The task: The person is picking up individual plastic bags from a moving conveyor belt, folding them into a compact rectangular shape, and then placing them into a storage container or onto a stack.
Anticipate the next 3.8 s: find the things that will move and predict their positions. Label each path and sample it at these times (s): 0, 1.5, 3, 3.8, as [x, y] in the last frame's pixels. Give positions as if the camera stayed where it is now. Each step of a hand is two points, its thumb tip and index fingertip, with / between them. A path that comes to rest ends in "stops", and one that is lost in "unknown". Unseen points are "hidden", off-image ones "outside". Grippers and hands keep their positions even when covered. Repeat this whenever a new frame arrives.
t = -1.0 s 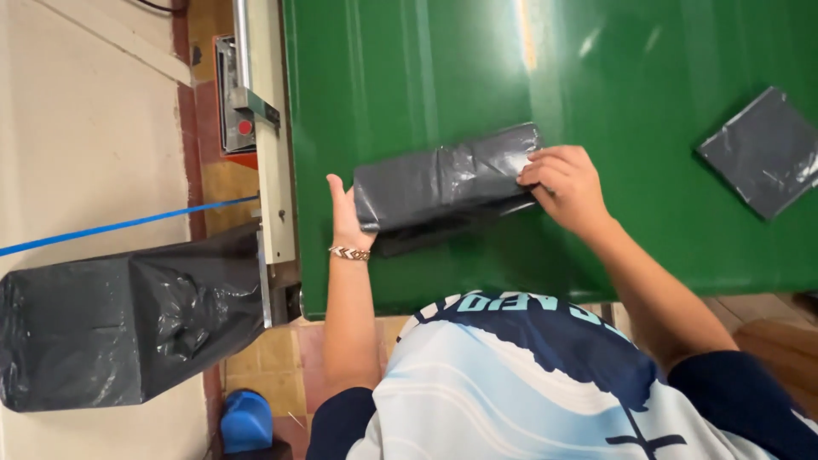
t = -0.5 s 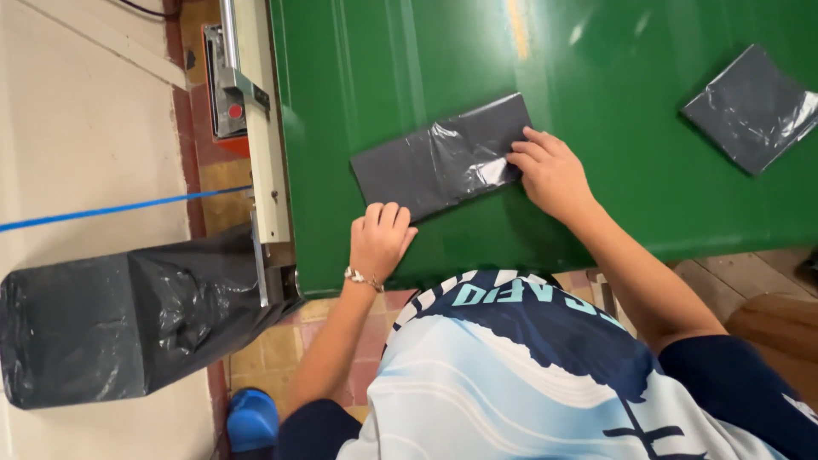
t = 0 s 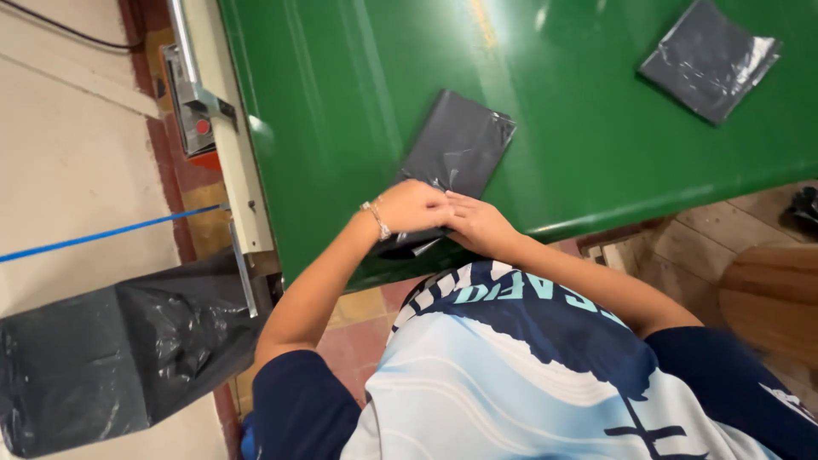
folded black plastic bag: [447, 166] [620, 110] outside outside
folded black plastic bag: [709, 61] [709, 61] outside outside
left hand: [449, 209]/[440, 214] [602, 102]/[581, 91] outside outside
right hand: [439, 231]/[432, 219] [616, 123]/[638, 102] outside outside

